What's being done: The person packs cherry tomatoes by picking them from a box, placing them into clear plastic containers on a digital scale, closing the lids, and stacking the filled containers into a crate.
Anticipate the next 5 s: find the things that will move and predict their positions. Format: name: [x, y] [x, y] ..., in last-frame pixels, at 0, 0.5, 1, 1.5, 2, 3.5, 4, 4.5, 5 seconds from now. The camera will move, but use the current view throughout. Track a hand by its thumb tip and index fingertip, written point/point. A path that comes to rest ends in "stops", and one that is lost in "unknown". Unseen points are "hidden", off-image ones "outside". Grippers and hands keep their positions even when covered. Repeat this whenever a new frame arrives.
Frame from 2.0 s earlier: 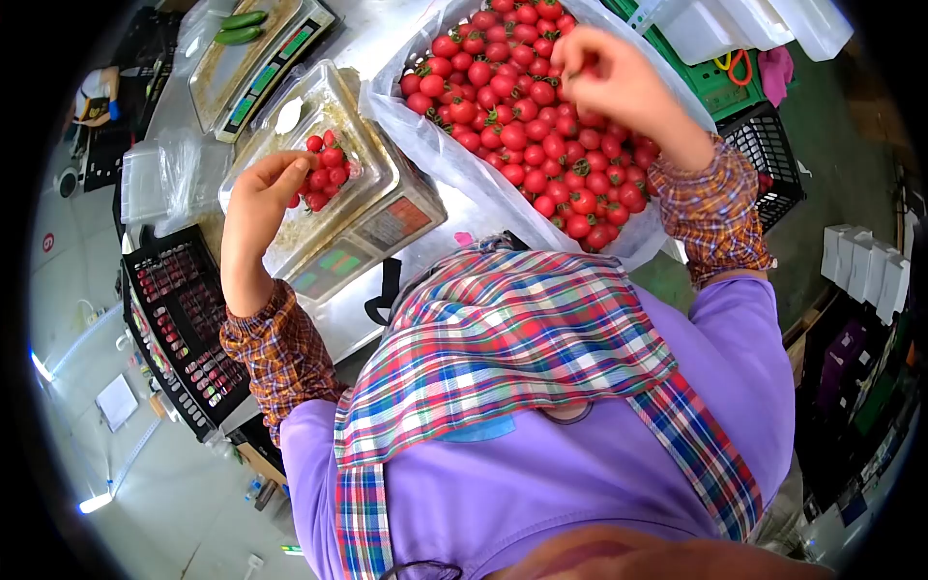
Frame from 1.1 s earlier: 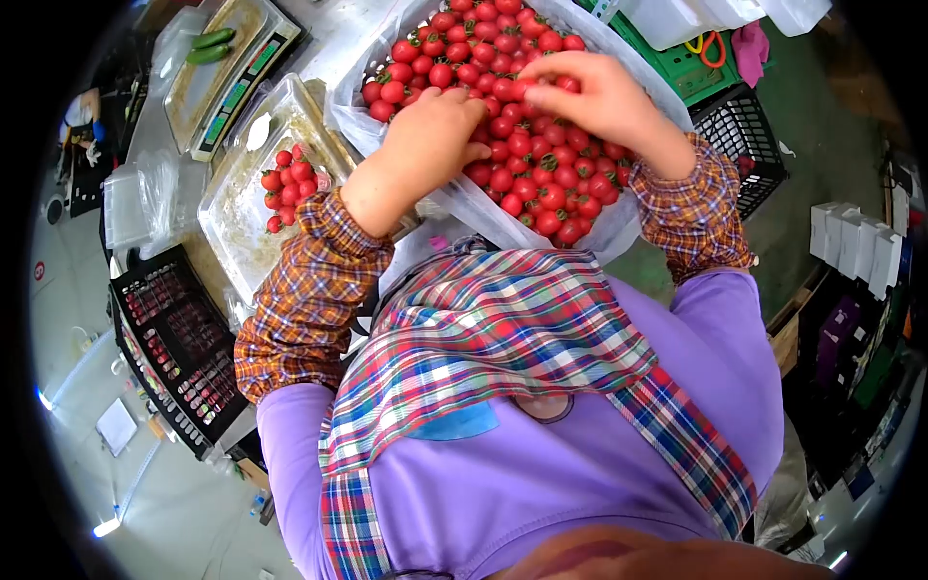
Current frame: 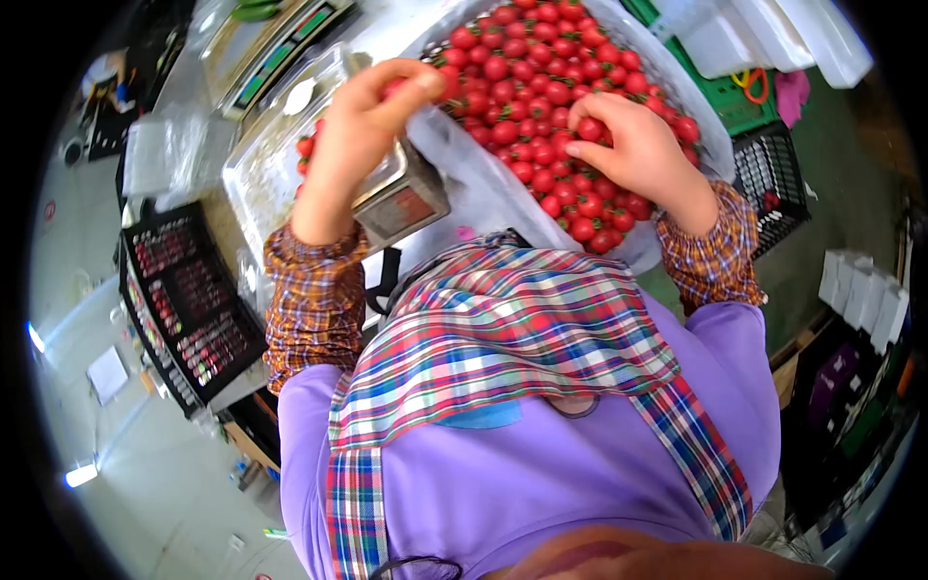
clear clamshell container with green label: [307, 133] [307, 133] [307, 133] [307, 133] [307, 133] [307, 133] [361, 120] [370, 114] [376, 96]
handful of red cherry tomatoes: [413, 86] [268, 172] [217, 196] [226, 244] [328, 141] hidden hidden hidden hidden
handful of red cherry tomatoes: [590, 129] [563, 132] [518, 151] [380, 194] [351, 119] [411, 138] hidden hidden hidden
left hand: [435, 78]/[434, 83] [275, 166]/[275, 161] [195, 198]/[212, 168] [209, 236]/[222, 224] [319, 147]/[319, 120] [311, 164]/[308, 150] [332, 141]/[327, 127] [366, 134]/[357, 128] [301, 74]/[305, 70]
right hand: [578, 147]/[584, 123] [552, 149]/[553, 127] [534, 123]/[479, 96] [360, 169]/[347, 168] [332, 118]/[327, 107] [376, 129]/[369, 111] [408, 106]/[403, 96] [400, 109]/[400, 94] [419, 101]/[419, 88]

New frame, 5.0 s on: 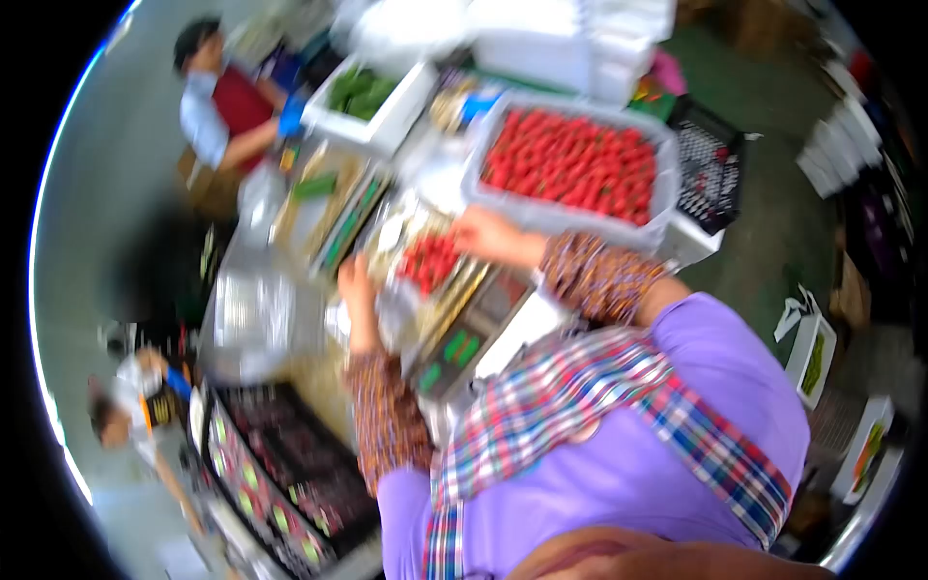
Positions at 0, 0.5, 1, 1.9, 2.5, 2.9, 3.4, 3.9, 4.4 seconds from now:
clear clamshell container with green label: [423, 257] [422, 262] [430, 270] [430, 270] [419, 269] [414, 276] [414, 268] [405, 286] [269, 455]
handful of red cherry tomatoes: hidden hidden hidden [485, 254] [465, 299] [460, 326] [514, 285] [592, 205] [602, 187]
left hand: [359, 256]/[359, 256] [370, 269]/[370, 262] [410, 304]/[392, 291] [416, 307]/[401, 289] [381, 296]/[380, 295] [411, 309]/[406, 301] [432, 298]/[416, 290] [397, 317]/[395, 304] [285, 488]/[283, 486]
right hand: [457, 246]/[453, 237] [449, 252]/[458, 236] [456, 239]/[472, 247] [455, 270]/[463, 264] [431, 296]/[443, 300] [428, 325]/[439, 328] [483, 266]/[482, 275] [581, 174]/[568, 176] [584, 162]/[572, 160]

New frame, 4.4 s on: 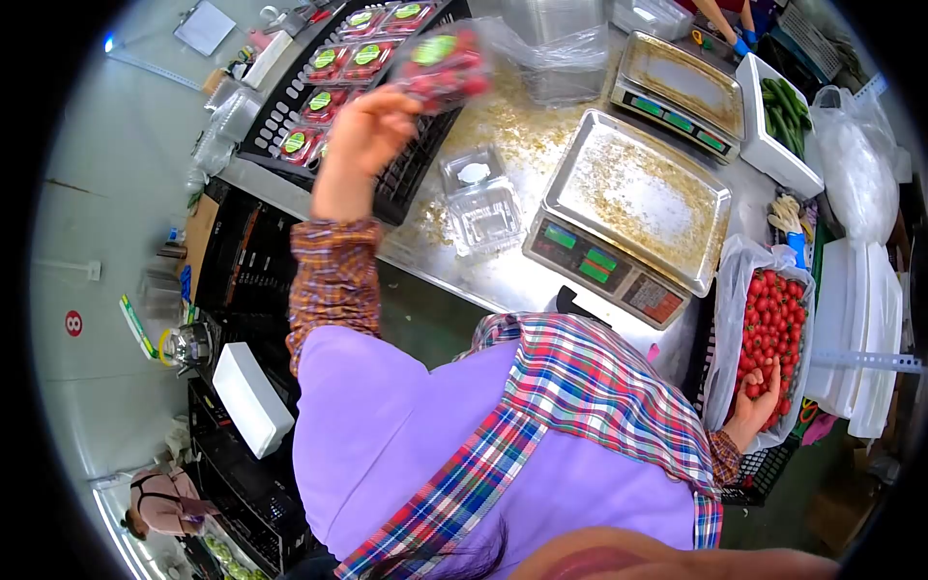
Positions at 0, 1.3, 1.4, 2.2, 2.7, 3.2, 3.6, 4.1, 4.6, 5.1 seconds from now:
clear clamshell container with oval label: [481, 204] [481, 204] [488, 197] [483, 210] [646, 176] [698, 225] [688, 215] stops
handful of red cherry tomatoes: [755, 386] [753, 387] [753, 387] [755, 386] [755, 382] [779, 388] [788, 372] [800, 349] [799, 356] [798, 357]
left hand: [393, 96]/[395, 93] [477, 172]/[475, 160] [505, 243]/[499, 227] [472, 200]/[471, 198] [643, 230]/[645, 222] [715, 286]/[725, 268] [743, 310]/[740, 307] [792, 287]/[782, 287] [773, 293]/[766, 286] [757, 300]/[758, 294]
right hand: [776, 368]/[775, 355] [773, 369]/[773, 356] [773, 369]/[773, 356] [774, 368]/[774, 355] [778, 368]/[776, 356] [770, 378]/[773, 373] [753, 342]/[760, 335] [816, 333]/[801, 323] [804, 335]/[796, 329] [762, 344]/[770, 336]

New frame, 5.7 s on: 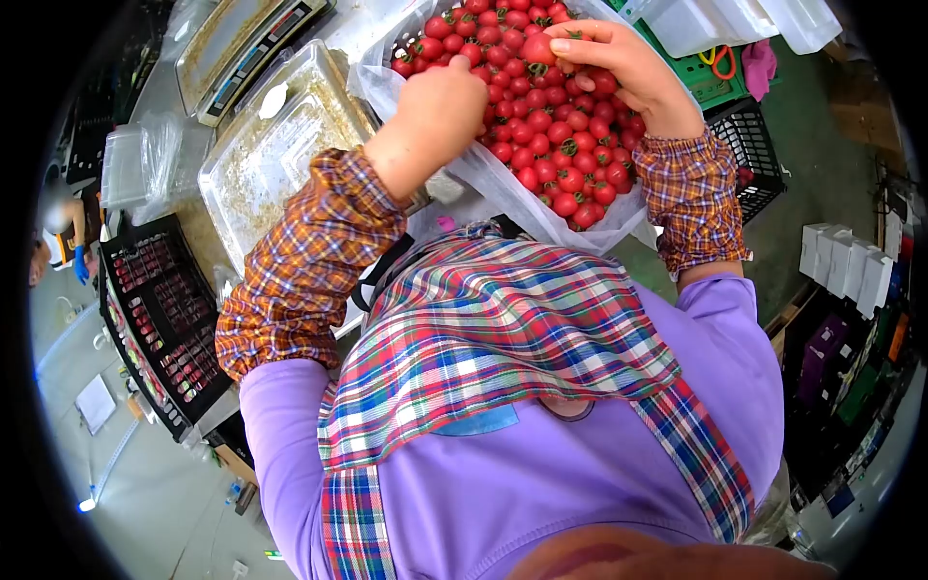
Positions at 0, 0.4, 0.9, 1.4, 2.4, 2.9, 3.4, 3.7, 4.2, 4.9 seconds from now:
handful of red cherry tomatoes: [563, 55] [544, 67] [322, 115] [318, 140] stops
handful of red cherry tomatoes: hidden [424, 80] [280, 143] [289, 167] stops
handful of red cherry tomatoes: hidden hidden hidden hidden hidden [443, 57] [458, 61] [467, 63] hidden hidden
handful of red cherry tomatoes: hidden hidden hidden hidden [575, 45] [608, 51] [642, 60] [656, 68] [679, 83] [656, 112]
left hand: [473, 124]/[466, 104] [433, 88]/[434, 68] [292, 144]/[290, 135] [332, 103]/[336, 95] [518, 120]/[492, 108] [443, 16]/[474, 26] [510, 56]/[505, 59] [486, 3]/[469, 36] [567, 109]/[557, 88] [557, 94]/[558, 84]
right hand: [553, 42]/[538, 43] [540, 72]/[521, 51] [294, 118]/[300, 116] outside/[494, 3] [586, 35]/[555, 20] [538, 101]/[536, 88] [657, 7]/[616, 23] [581, 127]/[577, 108] [682, 49]/[661, 54] [666, 88]/[639, 93]

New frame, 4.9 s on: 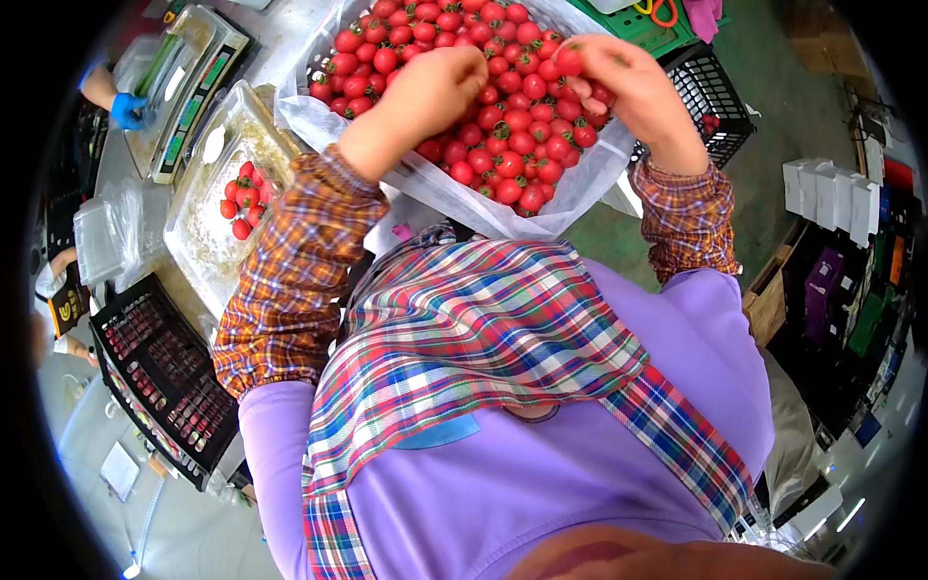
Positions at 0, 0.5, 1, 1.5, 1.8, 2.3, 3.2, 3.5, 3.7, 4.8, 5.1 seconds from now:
handful of red cherry tomatoes: hidden [455, 91] [358, 89] [249, 106] [193, 192] [224, 154] hidden hidden hidden hidden hidden
handful of red cherry tomatoes: [583, 77] [614, 60] [562, 79] [472, 56] [409, 48] [268, 141] hidden hidden hidden hidden hidden
left hand: [481, 82]/[481, 71] [476, 66]/[486, 49] [506, 91]/[507, 74] [266, 96]/[270, 83] [200, 176]/[198, 172] [217, 152]/[216, 135] [258, 163]/[265, 146] [213, 207]/[208, 185] [192, 264]/[180, 252] [312, 278]/[302, 263] [316, 275]/[310, 262]
right hand: [587, 49]/[561, 61] [623, 30]/[604, 23] [537, 86]/[528, 71] [539, 86]/[535, 79] [402, 69]/[398, 57] [230, 138]/[233, 134] [289, 87]/[289, 71] [501, 22]/[500, 4] [523, 43]/[511, 15] [531, 20]/[548, 6] outside

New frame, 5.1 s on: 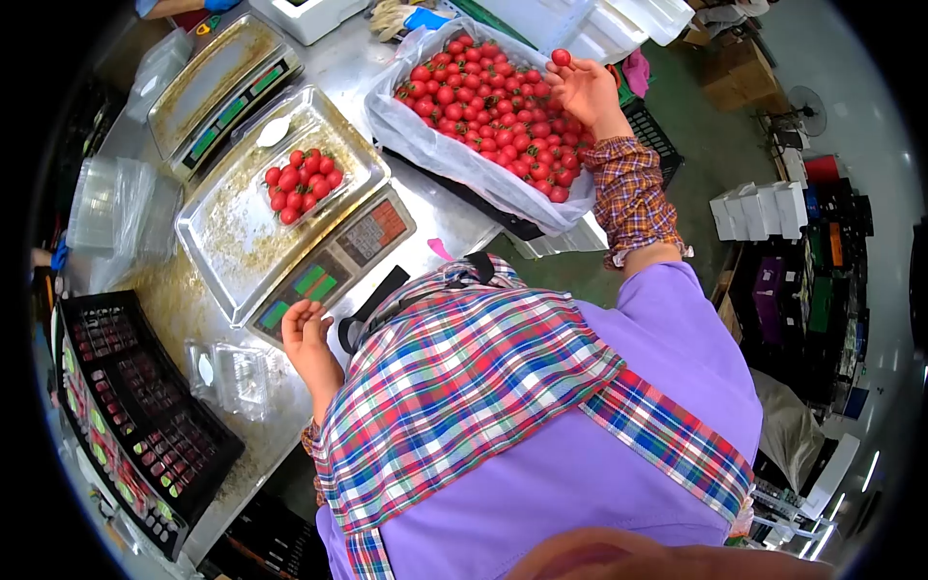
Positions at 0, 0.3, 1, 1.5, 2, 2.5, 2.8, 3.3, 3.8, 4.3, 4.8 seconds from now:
a few red cherry tomatoes: hidden hidden [530, 87] [517, 89] [508, 90] [500, 92] [503, 98] [367, 114] [293, 163] [277, 171] [277, 171]
left hand: [311, 315]/[305, 302] [316, 304]/[313, 292] [322, 303]/[319, 294] [322, 303]/[320, 294] [325, 310]/[325, 303] [330, 306]/[330, 297] [334, 299]/[335, 292] [329, 298]/[331, 290] [331, 312]/[332, 304] [349, 314]/[349, 305] [356, 312]/[360, 305]
right hand: [576, 58]/[557, 59] [550, 58]/[534, 60] [537, 88]/[521, 59] [507, 70]/[509, 56] [492, 90]/[493, 66] [498, 103]/[496, 79] [500, 107]/[494, 87] [355, 109]/[351, 109] [314, 186]/[266, 160] [317, 102]/[306, 95] [307, 130]/[309, 120]

